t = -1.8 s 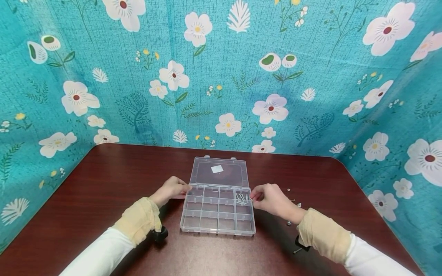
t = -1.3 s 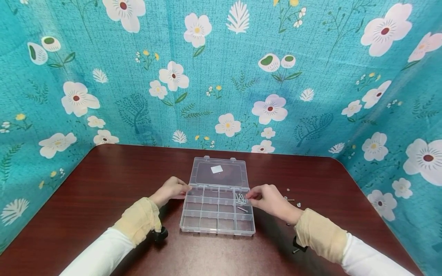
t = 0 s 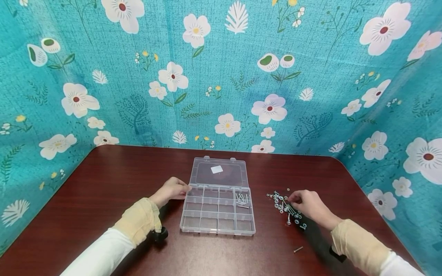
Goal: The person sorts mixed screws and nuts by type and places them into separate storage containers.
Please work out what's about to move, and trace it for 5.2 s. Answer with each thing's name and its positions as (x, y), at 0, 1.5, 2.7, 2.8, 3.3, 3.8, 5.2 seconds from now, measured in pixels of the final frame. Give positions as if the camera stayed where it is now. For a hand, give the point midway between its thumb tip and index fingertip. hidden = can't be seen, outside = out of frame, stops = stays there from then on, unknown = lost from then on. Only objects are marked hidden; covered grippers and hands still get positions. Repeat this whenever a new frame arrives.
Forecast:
silver screw: hidden (274, 199) (240, 218) stops
right hand: (294, 204) (278, 202) (258, 205) (261, 205) (280, 200) (293, 200) (293, 209)

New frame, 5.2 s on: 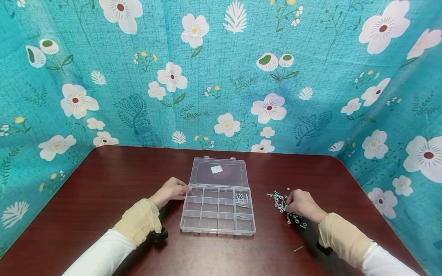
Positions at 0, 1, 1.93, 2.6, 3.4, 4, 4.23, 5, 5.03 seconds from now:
silver screw: (287, 206) (247, 202) (244, 209) stops
silver screw: hidden hidden hidden hidden (287, 208) (276, 200) (263, 200) (242, 215) (242, 215)
right hand: (293, 208) (251, 203) (276, 200) (291, 202) (292, 210) (282, 205) (268, 203) (250, 204) (250, 203)

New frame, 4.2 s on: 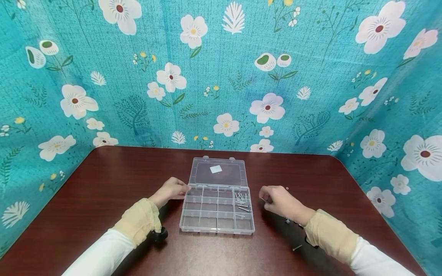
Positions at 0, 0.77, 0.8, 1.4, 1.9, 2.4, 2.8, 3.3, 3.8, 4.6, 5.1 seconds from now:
silver screw: (262, 199) (241, 215) (241, 215) (241, 215) (241, 215) (241, 215) (241, 215) (241, 215) hidden hidden hidden
silver screw: hidden hidden hidden hidden hidden (280, 204) (278, 201) (253, 190) (243, 192) hidden hidden
right hand: (267, 202) (249, 203) (250, 202) unknown

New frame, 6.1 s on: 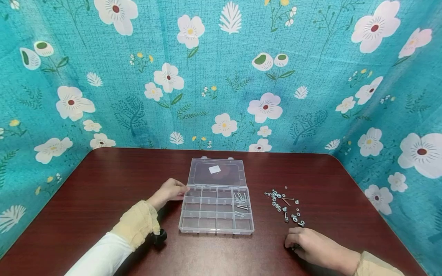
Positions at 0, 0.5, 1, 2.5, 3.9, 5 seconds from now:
silver screw: (292, 247) (283, 248) (261, 230) (239, 227) stops
silver screw: (289, 199) (289, 199) (289, 199) hidden (287, 198) (258, 204)
right hand: (295, 249) (288, 252) (267, 231) (275, 199) (289, 200) (263, 206)

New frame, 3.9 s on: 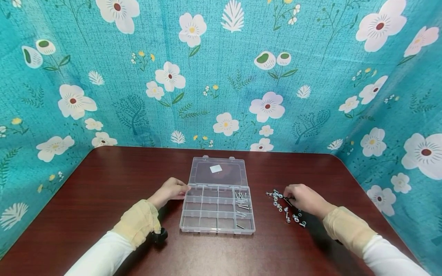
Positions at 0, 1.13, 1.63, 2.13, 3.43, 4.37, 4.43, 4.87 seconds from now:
silver screw: (289, 198) (260, 204) (243, 221) stops
silver screw: (288, 202) (288, 202) (288, 202) hidden (286, 199) (270, 204) (267, 205) (247, 214)
right hand: (291, 200) (264, 207) (253, 211) unknown

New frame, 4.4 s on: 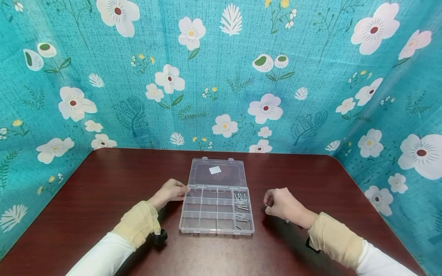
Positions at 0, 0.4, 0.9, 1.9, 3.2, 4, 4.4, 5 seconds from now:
silver screw: (266, 205) (246, 214) (242, 226) stops
small silver nut: hidden hidden hidden hidden (273, 191) (256, 188) (237, 184) (225, 186)
right hand: (271, 207) (253, 216) (247, 211) (269, 182) (277, 192) (260, 188) (240, 185) (228, 187)

